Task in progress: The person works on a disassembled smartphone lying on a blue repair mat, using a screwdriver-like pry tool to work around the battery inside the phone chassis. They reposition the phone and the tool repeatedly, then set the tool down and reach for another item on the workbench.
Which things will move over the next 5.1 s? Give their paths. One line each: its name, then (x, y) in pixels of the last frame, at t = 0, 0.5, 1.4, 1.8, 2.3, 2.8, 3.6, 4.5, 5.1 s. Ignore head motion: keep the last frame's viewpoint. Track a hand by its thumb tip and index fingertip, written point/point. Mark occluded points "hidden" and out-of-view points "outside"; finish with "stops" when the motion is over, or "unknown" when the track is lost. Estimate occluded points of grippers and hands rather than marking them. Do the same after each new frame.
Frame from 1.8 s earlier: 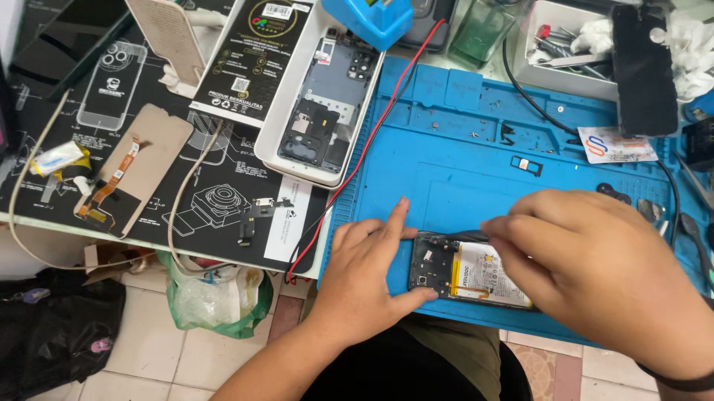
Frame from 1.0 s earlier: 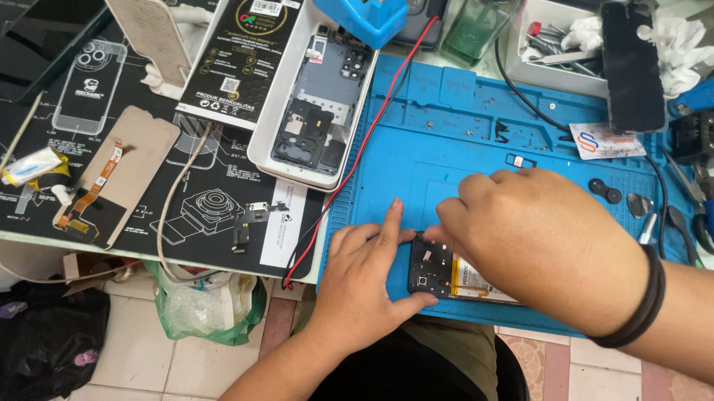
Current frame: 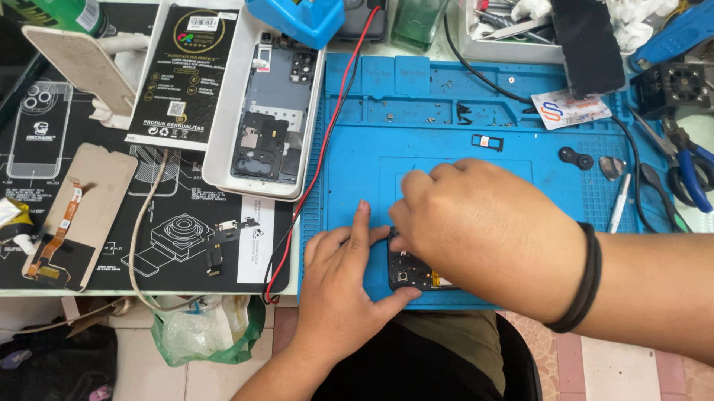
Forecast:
grey metal precision screwdriver: hidden hidden (487, 258) (475, 270) (472, 275) (487, 265) hidden (392, 234) hidden
opened smartphone with exposed battery: (440, 277) (448, 272) (450, 259) (450, 259) (450, 259) (450, 259) (442, 271) (438, 275) (437, 276)
left hand: (414, 295)/(360, 202) (409, 291)/(365, 211) (402, 266)/(395, 257) (399, 289)/(396, 279) (393, 296)/(391, 286) (415, 314)/(379, 226) (405, 300)/(387, 243) (425, 306)/(392, 242) (421, 298)/(394, 242)
right hand: (407, 249)/(432, 227) (419, 242)/(433, 224) (482, 265)/(489, 254) (476, 276)/(476, 269) (472, 282)/(471, 273) (495, 275)/(495, 254) (421, 249)/(430, 234) (405, 245)/(419, 217) (420, 241)/(449, 227)

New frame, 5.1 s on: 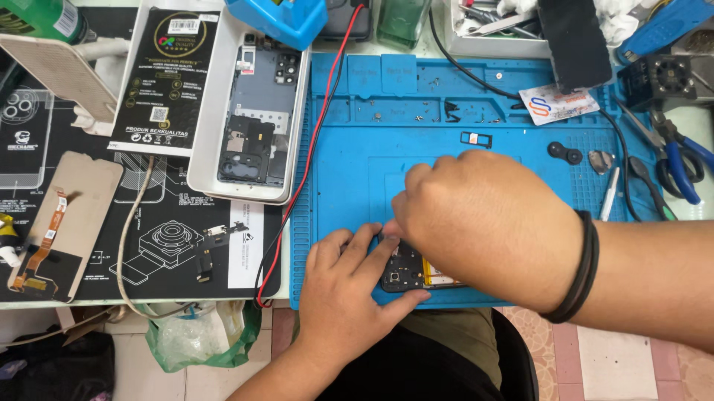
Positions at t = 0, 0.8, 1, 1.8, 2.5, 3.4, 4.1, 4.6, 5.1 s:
opened smartphone with exposed battery: (435, 271) (414, 276) (412, 278) (448, 257) (448, 256) (444, 254) (442, 263) (419, 274) (437, 270)
left hand: (420, 292)/(392, 239) (423, 291)/(393, 241) (422, 293)/(393, 239) (422, 294)/(389, 241) (417, 284)/(381, 239) (417, 282)/(377, 228) (424, 303)/(366, 214) (424, 303)/(368, 218) (424, 305)/(389, 248)
right hand: (418, 237)/(446, 222) (426, 250)/(404, 224) (428, 239)/(428, 224) (456, 234)/(456, 210) (468, 240)/(469, 220) (461, 239)/(465, 221) (441, 227)/(413, 212) (445, 249)/(442, 232) (462, 247)/(433, 230)

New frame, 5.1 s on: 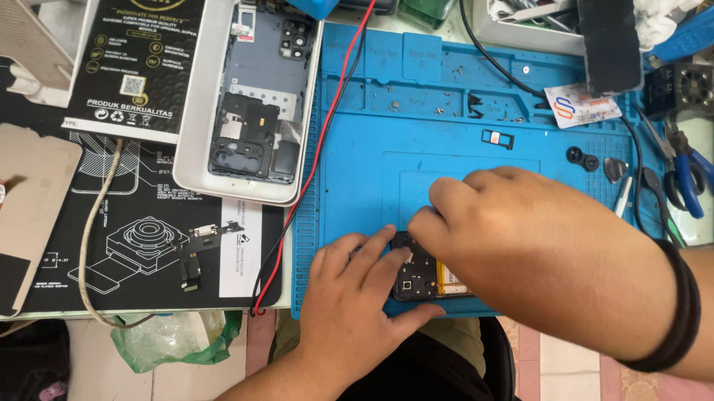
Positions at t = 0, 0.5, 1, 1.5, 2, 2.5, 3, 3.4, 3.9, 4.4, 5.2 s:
grey metal precision screwdriver: hidden (465, 227) (459, 226) (461, 226) (464, 228) (454, 230) (426, 234) (496, 227) (474, 242) (490, 256) (494, 271)
opened smartphone with exposed battery: (448, 276) (464, 262) (464, 263) (466, 265) (466, 265) (462, 265) (461, 273) (467, 263) stops
left hand: (433, 312)/(400, 252) (439, 310)/(402, 238) (429, 293)/(394, 247) (422, 282)/(388, 236) (421, 280)/(383, 232) (423, 284)/(384, 232) (420, 278)/(386, 241) (412, 248)/(401, 234) (409, 249)/(398, 235) (425, 294)/(420, 266) (445, 296)/(448, 275)
right hand: (482, 257)/(454, 238) (492, 248)/(497, 224) (478, 244)/(483, 221) (475, 228)/(477, 224) (471, 238)/(489, 221) (460, 241)/(479, 226) (470, 264)/(460, 246) (530, 243)/(533, 226) (500, 261)/(502, 242) (501, 257)/(502, 242) (509, 261)/(503, 265)

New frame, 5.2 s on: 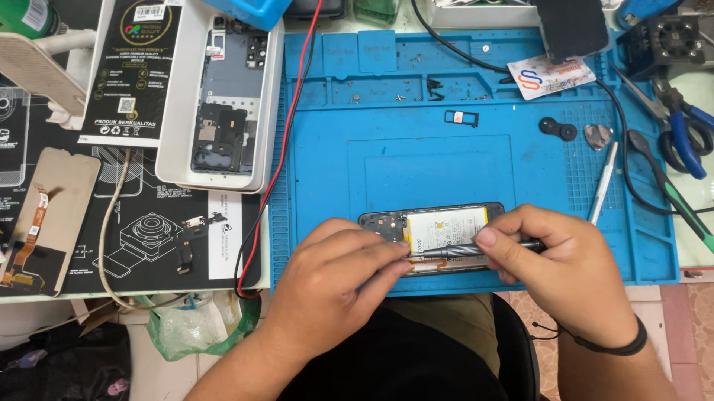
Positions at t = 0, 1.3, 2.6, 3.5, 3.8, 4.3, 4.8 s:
grey metal precision screwdriver: (473, 250) (461, 239) (416, 252) hidden hidden hidden (433, 233)
opened smartphone with exposed battery: (434, 237) (434, 237) (427, 241) (378, 233) (378, 264) (373, 269) (429, 241)
left hand: (405, 268)/(404, 247) (372, 237)/(372, 227) (384, 285)/(323, 194) (390, 283)/(334, 195) stops
right hand: (486, 237)/(483, 243) (484, 231)/(477, 233) (437, 266)/(446, 254) (418, 274)/(401, 253) (418, 273)/(387, 250) (403, 270)/(388, 248) (449, 249)/(460, 226)

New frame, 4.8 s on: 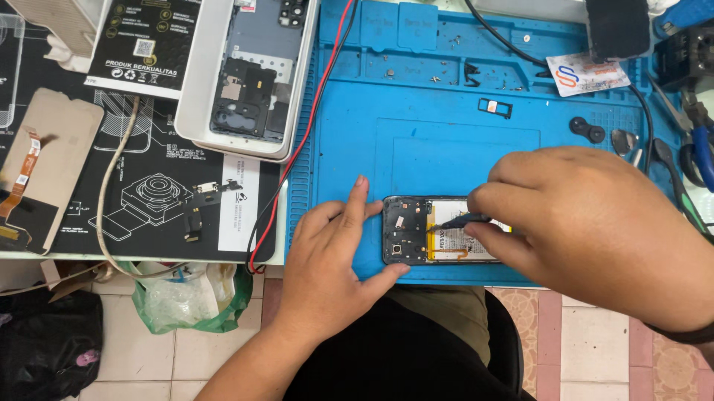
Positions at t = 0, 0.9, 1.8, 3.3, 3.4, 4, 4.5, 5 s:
grey metal precision screwdriver: (460, 222) (452, 226) (449, 228) (496, 246) (496, 248) (487, 254) (478, 256) (467, 257)
left hand: (400, 269)/(359, 178) (400, 269)/(359, 177) (400, 270)/(361, 178) (430, 270)/(422, 251) (427, 270)/(416, 255) (407, 280)/(402, 264) (401, 278)/(394, 266) (388, 279)/(379, 264)
right hand: (476, 240)/(490, 217) (470, 242)/(491, 226) (478, 252)/(487, 233) (525, 270)/(535, 238) (519, 269)/(532, 238) (495, 268)/(504, 242) (489, 263)/(493, 243) (479, 260)/(480, 246)

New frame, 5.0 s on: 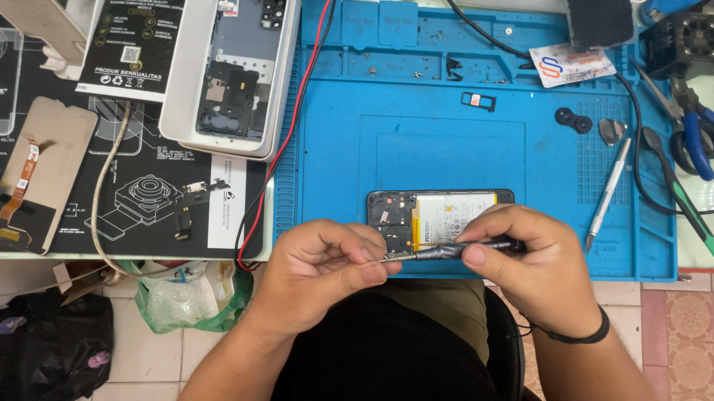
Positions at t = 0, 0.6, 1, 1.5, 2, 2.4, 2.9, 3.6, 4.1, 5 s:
grey metal precision screwdriver: (455, 251) (464, 253) (429, 230) hidden hidden hidden (413, 227) (458, 228) (457, 245) (447, 258)
opened smartphone with exposed battery: (440, 222) (440, 222) (440, 222) (411, 223) (390, 228) (384, 226) (433, 222) stops
left hand: (373, 272)/(363, 258) (390, 289)/(382, 255) (384, 276)/(348, 187) (386, 272)/(356, 189) (384, 263)/(359, 192) (384, 265)/(359, 194) (382, 269)/(357, 204) (385, 258)/(376, 234) (395, 262)/(387, 249) (376, 283)/(371, 271)
right hand: (467, 253)/(468, 239) (479, 255)/(483, 240) (451, 245)/(464, 231) (440, 262)/(432, 238) (415, 259)/(404, 219) (434, 252)/(423, 228) (429, 244)/(449, 219) (473, 234)/(478, 223) (466, 248)/(471, 240) (461, 260)/(460, 252)

